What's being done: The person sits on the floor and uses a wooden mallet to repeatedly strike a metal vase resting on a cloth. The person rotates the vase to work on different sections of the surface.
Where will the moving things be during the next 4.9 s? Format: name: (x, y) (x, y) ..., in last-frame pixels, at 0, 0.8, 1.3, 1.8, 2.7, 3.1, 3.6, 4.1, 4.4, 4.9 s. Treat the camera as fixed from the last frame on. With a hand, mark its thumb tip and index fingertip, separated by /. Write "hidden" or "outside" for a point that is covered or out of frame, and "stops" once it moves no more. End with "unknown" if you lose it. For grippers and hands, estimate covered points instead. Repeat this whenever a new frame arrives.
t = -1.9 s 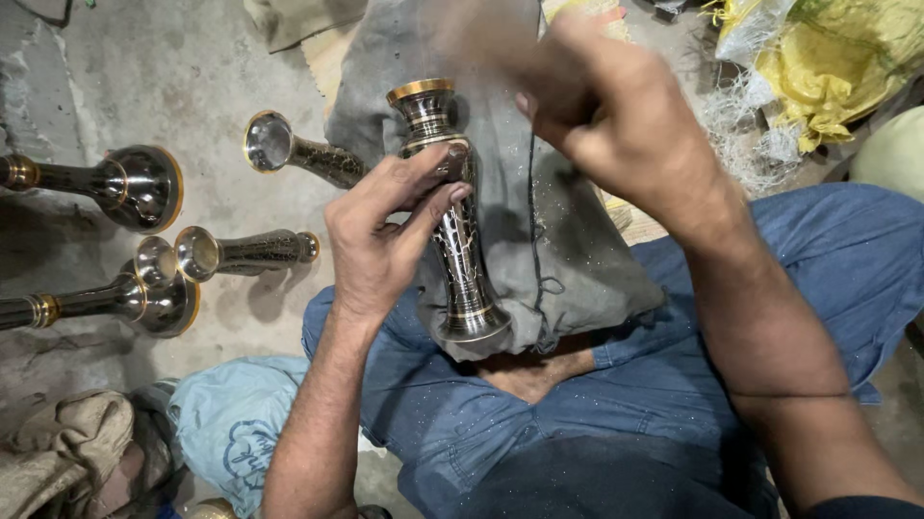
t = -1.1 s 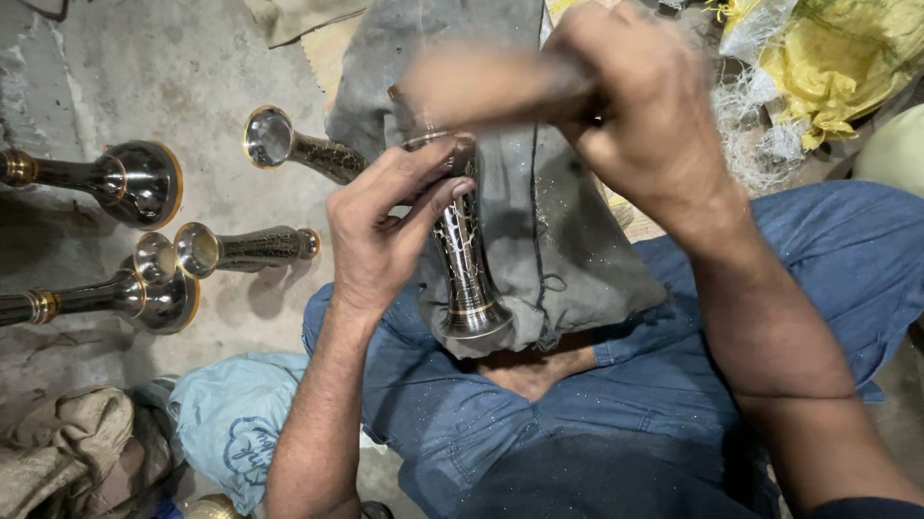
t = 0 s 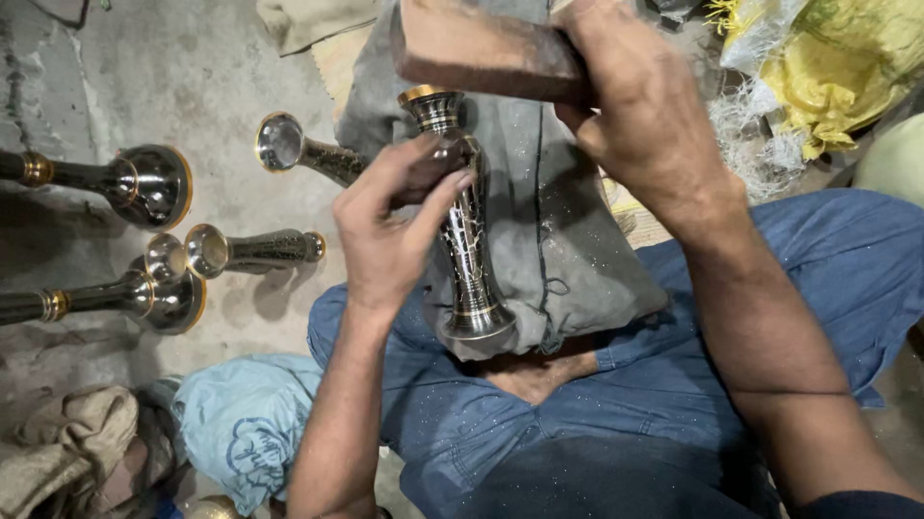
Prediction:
wooden mallet: (527, 61) (488, 148) (482, 154) (400, 93) (454, 103) (539, 80) (572, 118) (603, 146) (638, 107) (635, 124)
engraved black metal vase with gold rim: (461, 223) (436, 261) (413, 274) (402, 233) (419, 261) (457, 274) (516, 282) (560, 277) (577, 274) (600, 268)
small metal chisel: (445, 153) (427, 203) hidden hidden (400, 196) (445, 211) (504, 217) (542, 206) (566, 199) hidden
left hand: (456, 180)/(435, 141) (434, 229)/(422, 195) (390, 224)/(365, 190) (380, 171)/(353, 159) (420, 207)/(395, 184) (457, 220)/(438, 199) (510, 228)/(498, 213) (553, 220)/(543, 205) (566, 216)/(561, 193) (591, 206)/(588, 185)
right hand: (558, 75)/(560, 35) (516, 173)/(517, 137) (508, 159)/(502, 131) (426, 99)/(398, 51) (486, 95)/(478, 70) (517, 123)/(521, 87) (562, 141)/(574, 96) (611, 138)/(632, 104) (626, 134)/(644, 97) (642, 120)/(669, 93)

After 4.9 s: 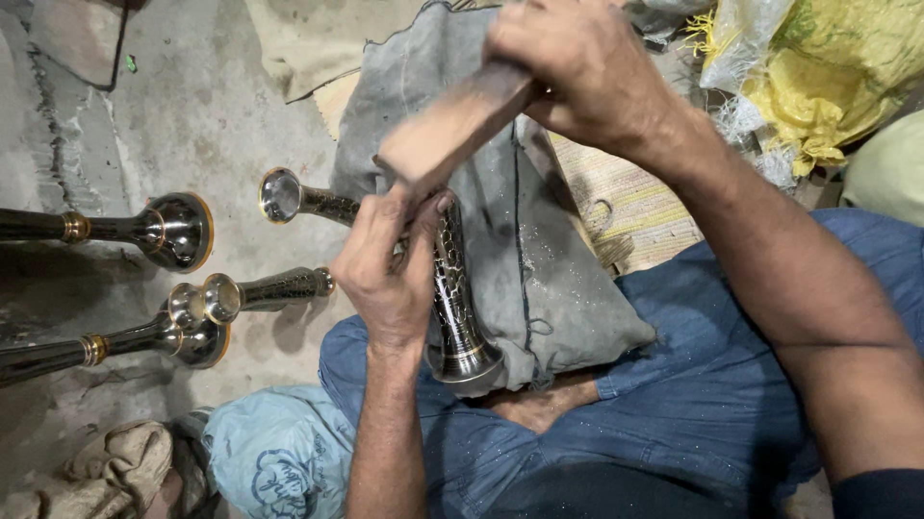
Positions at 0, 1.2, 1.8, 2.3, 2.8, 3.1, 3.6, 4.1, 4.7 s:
wooden mallet: (484, 104) (470, 102) (492, 108) (536, 112) (641, 117) (591, 182) (585, 138) (602, 85) (577, 113)
engraved black metal vase with gold rim: (446, 274) (414, 274) (418, 302) (447, 315) (489, 399) (498, 358) (482, 326) (462, 324) (460, 321)
small metal chisel: hidden hidden hidden hidden (514, 291) (498, 264) (477, 230) (454, 227) (454, 224)
left hand: (435, 202)/(415, 179) (419, 200)/(393, 165) (437, 225)/(411, 183) (472, 236)/(453, 199) (524, 323)/(504, 280) (520, 287)/(505, 251) (492, 260)/(467, 217) (472, 258)/(450, 212) (471, 257)/(451, 207)
right hand: (496, 98)/(509, 62) (477, 98)/(488, 67) (482, 118)/(496, 77) (512, 104)/(537, 73) (591, 189)/(610, 134) (627, 175)/(629, 149) (626, 132)/(617, 99) (564, 141)/(590, 117) (555, 154)/(578, 120)

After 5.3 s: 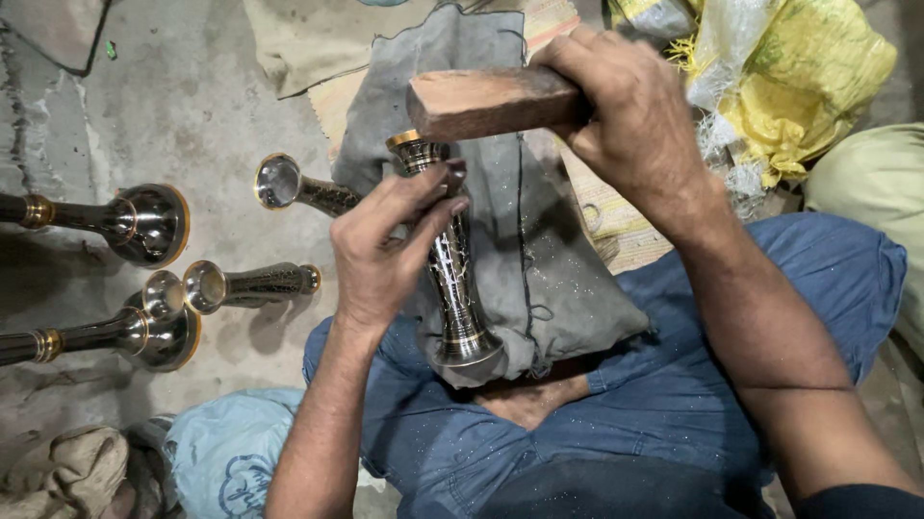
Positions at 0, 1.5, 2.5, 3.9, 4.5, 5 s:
wooden mallet: (527, 99) (524, 95) (495, 111) (504, 149) (501, 132) (508, 107)
small metal chisel: (450, 177) (446, 179) (435, 191) hidden (436, 191) (408, 177)
left hand: (457, 205)/(439, 161) (454, 212)/(441, 175) (444, 221)/(431, 182) (447, 220)/(435, 186) (440, 226)/(430, 187) (423, 201)/(402, 160)
right hand: (546, 105)/(553, 72) (538, 145)/(542, 106) (506, 147)/(512, 93) (535, 143)/(531, 125) (530, 162)/(536, 129) (528, 120)/(533, 92)

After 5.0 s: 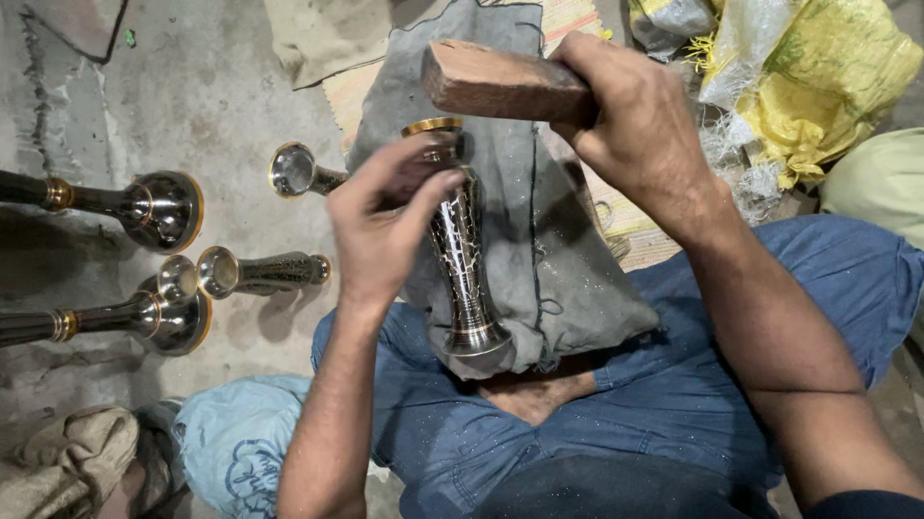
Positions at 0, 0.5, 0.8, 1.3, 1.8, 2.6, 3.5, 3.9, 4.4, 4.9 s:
wooden mallet: (534, 89) (542, 77) (533, 101) (530, 94) (549, 66) (525, 104) (483, 59) (521, 59) (543, 37) (600, 22)
engraved black metal vase with gold rim: (456, 242) (449, 240) (449, 238) (449, 237) (449, 235) (449, 234) (435, 228) (440, 228) (442, 229) (447, 231)
small metal chisel: (433, 157) (436, 149) (438, 149) (441, 148) (443, 145) hidden (401, 137) (425, 136) (424, 141) (433, 137)
left hand: (447, 181)/(428, 139) (447, 178)/(431, 134) (450, 179)/(437, 137) (448, 178)/(437, 136) (449, 175)/(438, 125) (446, 176)/(439, 137) (419, 158)/(395, 119) (437, 161)/(416, 115) (442, 163)/(422, 122) (448, 168)/(426, 119)
right hand: (553, 103)/(561, 74) (561, 83)/(567, 55) (535, 102)/(557, 80) (538, 107)/(550, 59) (542, 100)/(568, 78) (550, 106)/(554, 83) (468, 131)/(482, 58) (567, 61)/(540, 19) (545, 92)/(555, 50) (547, 67)/(567, 38)

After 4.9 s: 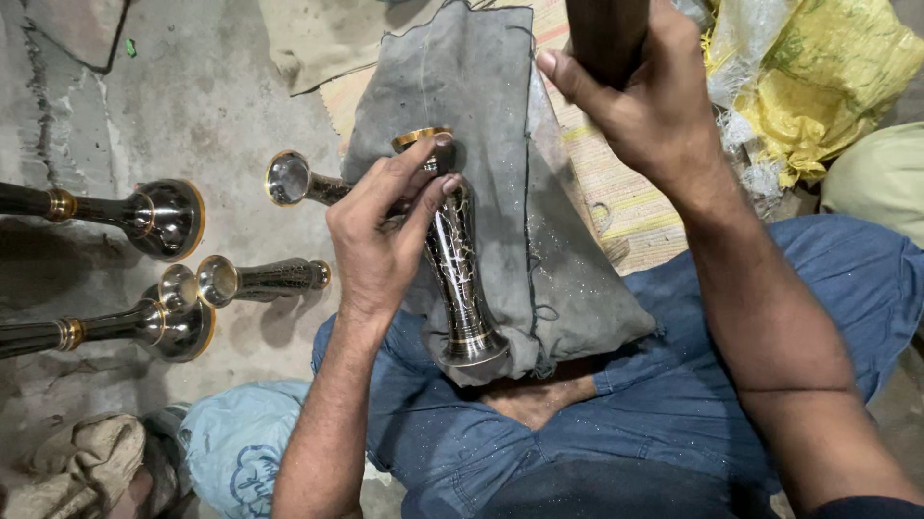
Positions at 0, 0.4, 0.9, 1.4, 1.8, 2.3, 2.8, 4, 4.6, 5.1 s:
wooden mallet: (606, 36) (527, 104) (523, 107) (583, 60) (518, 117) (521, 84) (516, 87) (497, 123) (534, 47) (583, 18)
engraved black metal vase with gold rim: (452, 251) (452, 254) (448, 250) (446, 252) (445, 251) (446, 250) (446, 247) (455, 198) (507, 171) (536, 161)
small metal chisel: (436, 156) (429, 157) (422, 159) (414, 161) (414, 161) (415, 161) (417, 163) hidden (476, 141) (521, 105)
left hand: (452, 186)/(429, 138) (450, 188)/(428, 144) (433, 186)/(416, 144) (424, 192)/(408, 150) (427, 188)/(411, 145) (428, 189)/(412, 143) (428, 193)/(418, 148) (428, 185)/(408, 152) (492, 157)/(472, 124) (536, 125)/(519, 93)
right hand: (553, 82)/(572, 52) (555, 111)/(556, 71) (547, 105)/(548, 77) (525, 101)/(560, 76) (540, 119)/(543, 81) (541, 112)/(548, 85) (530, 123)/(548, 86) (501, 141)/(506, 79) (527, 110)/(535, 15) (610, 33)/outside

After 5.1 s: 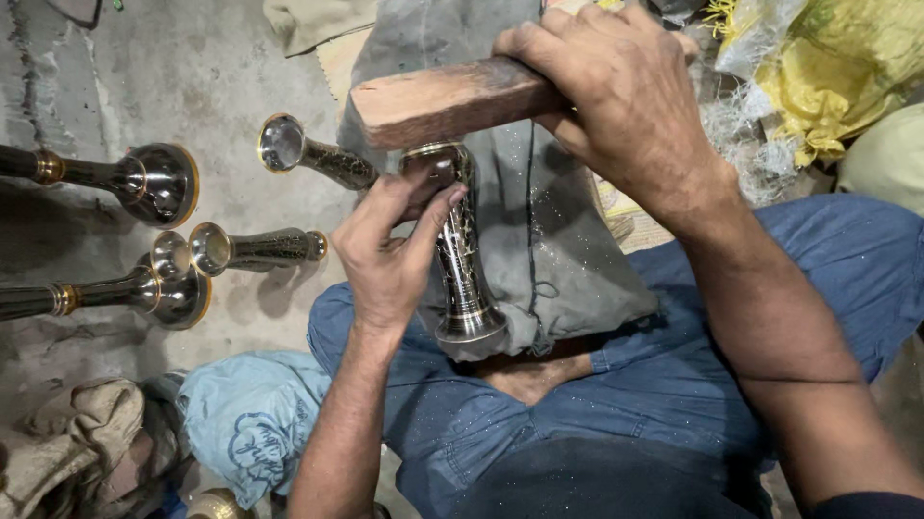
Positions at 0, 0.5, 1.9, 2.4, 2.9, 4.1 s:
wooden mallet: (494, 91) (522, 111) (501, 116) (568, 52) (505, 64) (492, 112)
engraved black metal vase with gold rim: (453, 231) (447, 229) (445, 229) (442, 225) stops
left hand: (455, 193)/(433, 162) (444, 191)/(427, 168) (446, 190)/(427, 160) (444, 188)/(425, 146) (443, 188)/(424, 143) (435, 196)/(424, 158)
right hand: (527, 102)/(518, 47) (552, 113)/(554, 74) (543, 122)/(529, 73) (506, 81)/(533, 28) (523, 93)/(538, 51) (518, 117)/(516, 81)

